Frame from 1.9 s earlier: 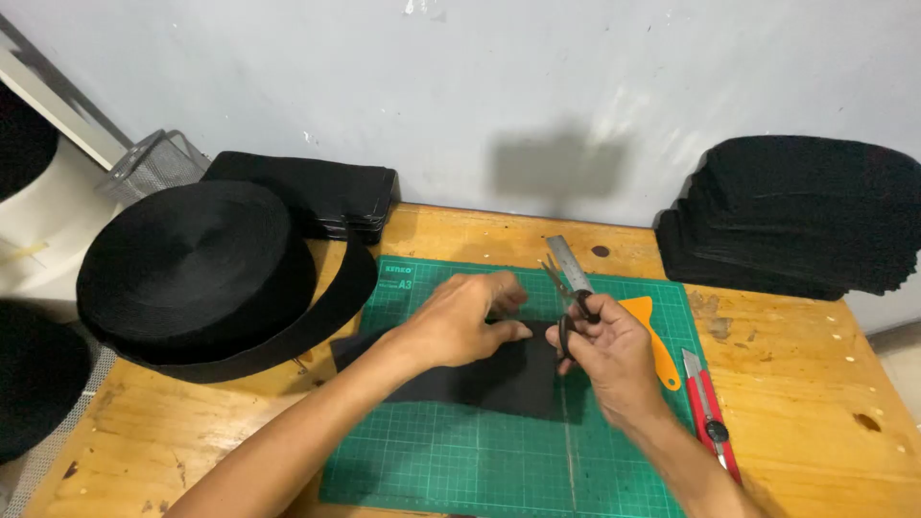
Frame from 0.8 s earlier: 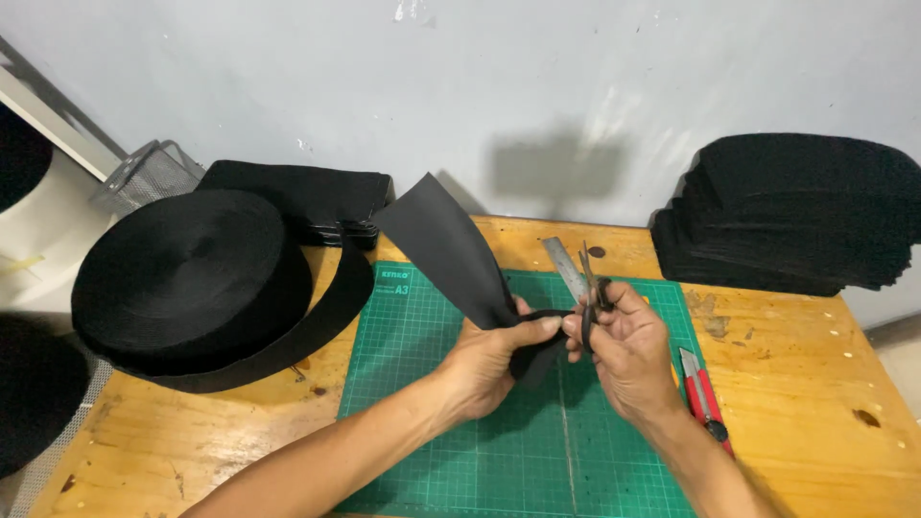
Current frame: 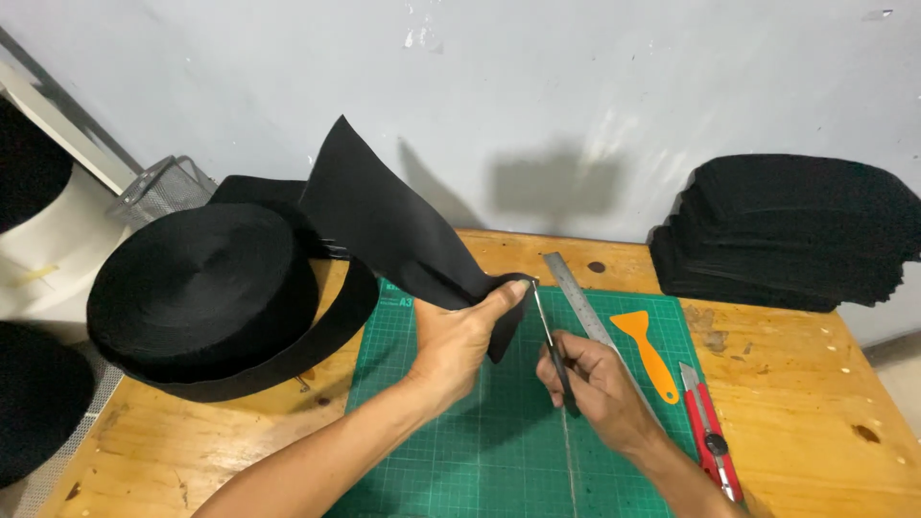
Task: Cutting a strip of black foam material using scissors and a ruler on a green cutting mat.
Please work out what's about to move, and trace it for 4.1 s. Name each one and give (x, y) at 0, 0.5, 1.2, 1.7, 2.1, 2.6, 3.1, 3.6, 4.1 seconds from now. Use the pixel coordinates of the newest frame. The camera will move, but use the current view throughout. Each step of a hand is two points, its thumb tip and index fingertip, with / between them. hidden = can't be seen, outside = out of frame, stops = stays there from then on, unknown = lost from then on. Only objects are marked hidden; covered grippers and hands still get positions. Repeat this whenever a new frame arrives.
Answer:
black foam strip: (407, 239) (414, 241) (417, 238) (426, 249) (431, 254) (429, 251) (429, 248) (431, 245) (441, 244)
left hand: (523, 283)/(477, 297) (526, 285)/(489, 301) (533, 288)/(511, 290) (541, 298)/(515, 297) (547, 303)/(519, 318) (547, 301)/(523, 311) (546, 301)/(525, 313) (546, 303)/(524, 319) (546, 303)/(518, 323)
right hand: (548, 369)/(554, 385) (548, 363)/(556, 387) (548, 366)/(554, 388) (536, 363)/(538, 378) (540, 364)/(539, 389) stops

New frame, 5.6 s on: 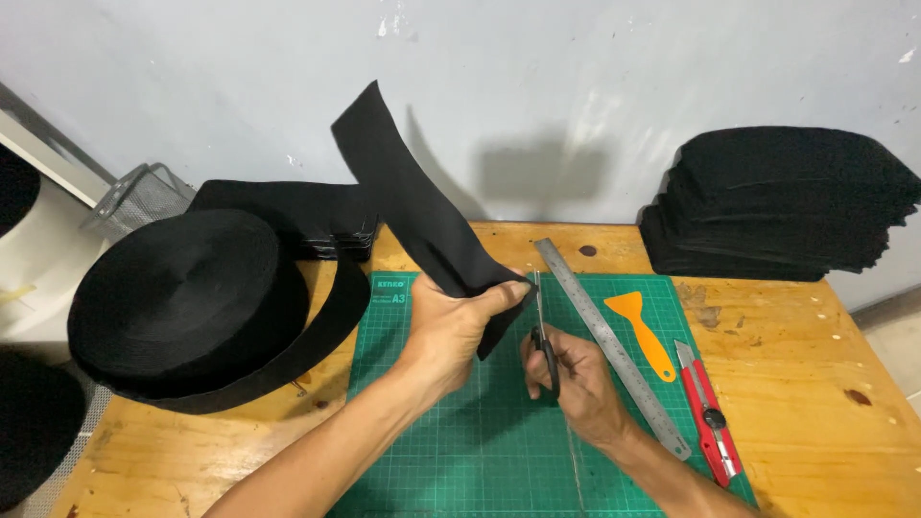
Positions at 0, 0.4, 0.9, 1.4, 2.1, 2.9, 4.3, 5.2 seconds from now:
black foam strip: (427, 224) (433, 221) (433, 217) (438, 213) (440, 212) (440, 212) (406, 222) (462, 268)
black-handled scissors: (543, 332) (543, 333) (539, 332) (539, 334) (539, 336) (540, 337) (564, 313) (596, 295)
left hand: (527, 288)/(513, 277) (528, 288)/(501, 279) (524, 289)/(511, 277) (519, 294)/(503, 275) (514, 297)/(503, 281) (513, 297)/(503, 282) (509, 266)/(491, 277) (555, 320)/(563, 316)
right hand: (532, 356)/(532, 378) (531, 352)/(540, 384) (531, 358)/(533, 379) (530, 362)/(536, 383) (528, 365)/(537, 383) (532, 367)/(543, 387) (550, 335)/(554, 363) (572, 321)/(597, 298)

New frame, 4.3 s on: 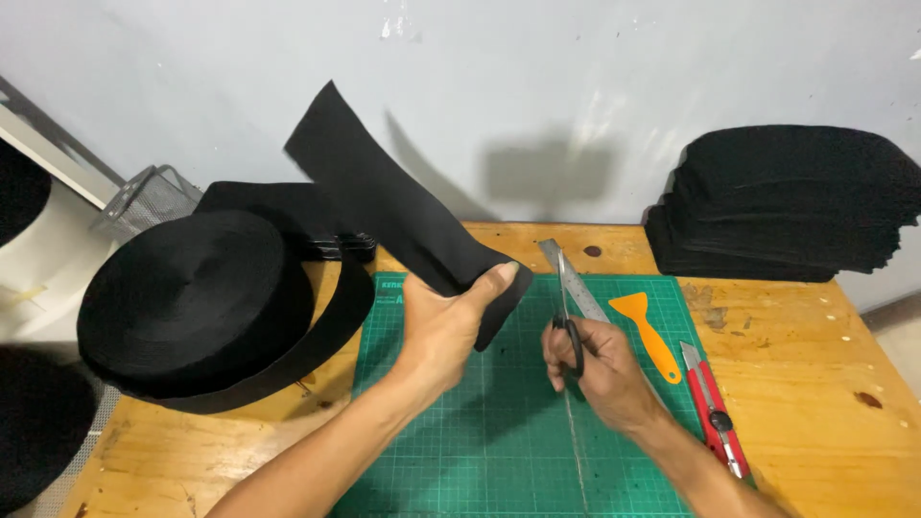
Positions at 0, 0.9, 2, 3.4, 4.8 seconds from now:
black foam strip: (407, 223) (464, 268) (413, 269) (433, 227) (467, 243)
black-handled scissors: (566, 314) (598, 296) (536, 340) (546, 335) (595, 297)
left hand: (510, 267)/(492, 278) (557, 320)/(565, 317) (523, 286)/(473, 304) (523, 281)/(510, 281) (548, 304)/(528, 316)
right hand: (551, 335)/(555, 364) (574, 321)/(599, 299) (519, 358)/(530, 373) (537, 360)/(544, 383) (569, 322)/(579, 291)

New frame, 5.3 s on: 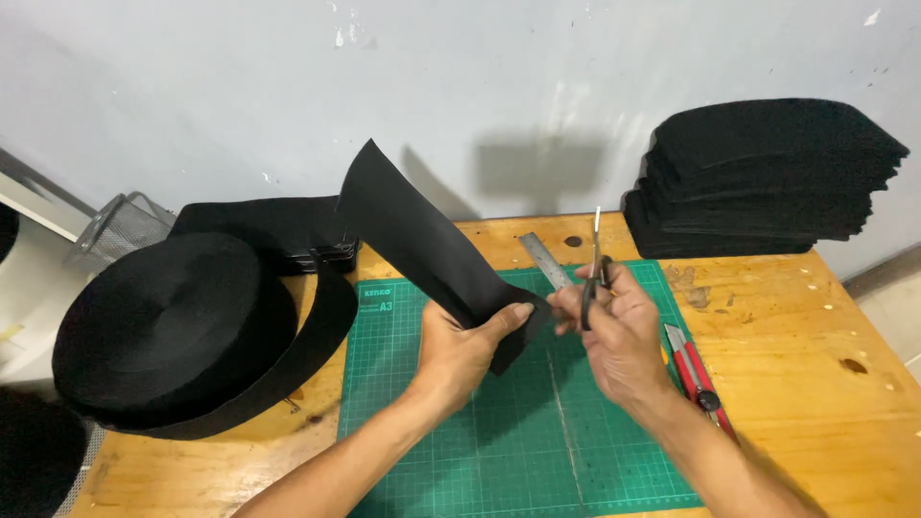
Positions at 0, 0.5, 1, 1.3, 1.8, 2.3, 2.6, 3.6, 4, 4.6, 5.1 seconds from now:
black foam strip: (436, 259) (436, 265) (436, 304) (419, 321) (441, 359) (462, 364) (465, 364) (465, 369) (482, 385) stops
black-handled scissors: (594, 270) (576, 280) (513, 325) (516, 331) (524, 330) (525, 329) (525, 327) (526, 328) (521, 324) stops
left hand: (528, 309)/(513, 311) (526, 313)/(509, 311) (403, 218)/(397, 216) (425, 230)/(409, 239) (477, 268)/(451, 275) (491, 279)/(463, 287) (491, 279)/(464, 286) (494, 280)/(462, 285) (496, 282)/(460, 295) (500, 284)/(467, 301) (501, 286)/(469, 301)
right hand: (561, 290)/(581, 274) (542, 305)/(568, 281) (506, 369)/(520, 334) (506, 364)/(496, 348) (523, 356)/(531, 376) (519, 354)/(528, 373) (519, 354)/(528, 372) (518, 352)/(525, 370) (508, 345)/(529, 367) (508, 348)/(511, 363) (504, 350)/(506, 364)

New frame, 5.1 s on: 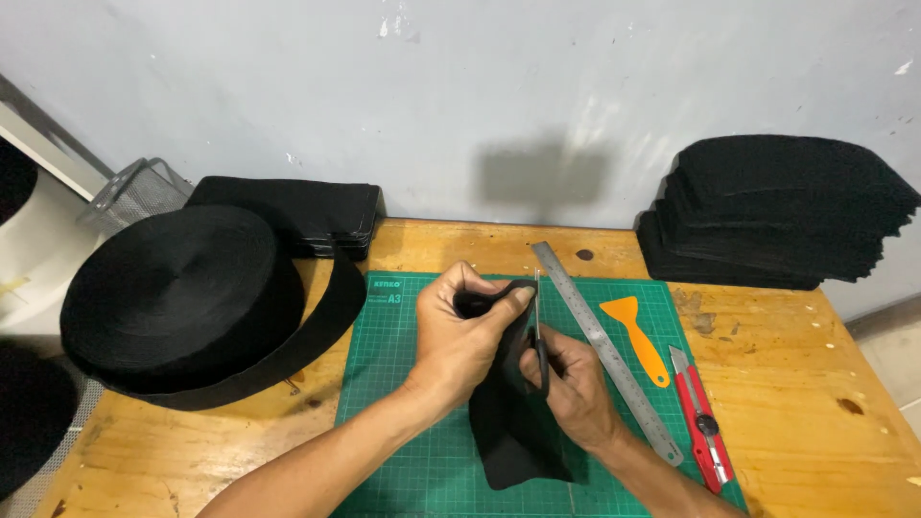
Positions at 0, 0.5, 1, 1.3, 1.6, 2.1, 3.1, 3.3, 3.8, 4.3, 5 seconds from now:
black foam strip: (502, 388) (488, 394) (466, 394) (454, 392) (445, 389) (436, 383) (484, 379) (484, 382) (486, 384) (484, 390) (472, 391)
left hand: (526, 290)/(494, 301) (531, 298)/(498, 304) (530, 296)/(495, 302) (526, 298)/(485, 299) (522, 298)/(482, 297) (517, 297)/(476, 292) (528, 294)/(481, 301) stops
right hand: (524, 354)/(521, 368) (534, 357)/(537, 379) (531, 360)/(532, 376) (528, 364)/(528, 377) (523, 367)/(525, 375) (525, 367)/(530, 383) (537, 363)/(530, 377) (537, 364)/(536, 383) (533, 361)/(529, 379) (532, 362)/(530, 380) (527, 369)/(521, 381)

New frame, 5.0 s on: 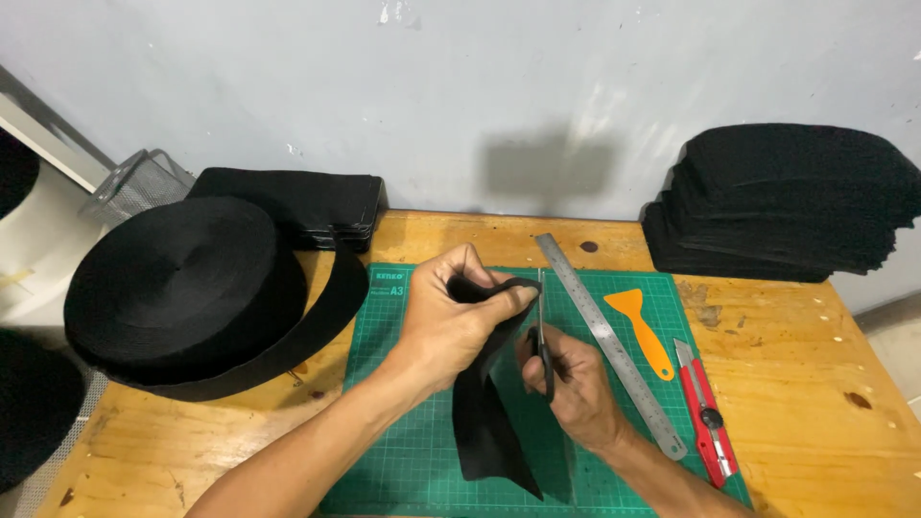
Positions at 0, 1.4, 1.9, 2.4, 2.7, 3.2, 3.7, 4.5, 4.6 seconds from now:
black foam strip: (475, 386) (438, 378) (434, 378) (429, 377) (426, 377) stops
left hand: (529, 291)/(483, 296) (521, 293)/(475, 291) (521, 296)/(477, 294) (516, 297)/(470, 294) (514, 302)/(469, 294) (510, 305)/(462, 293) stops

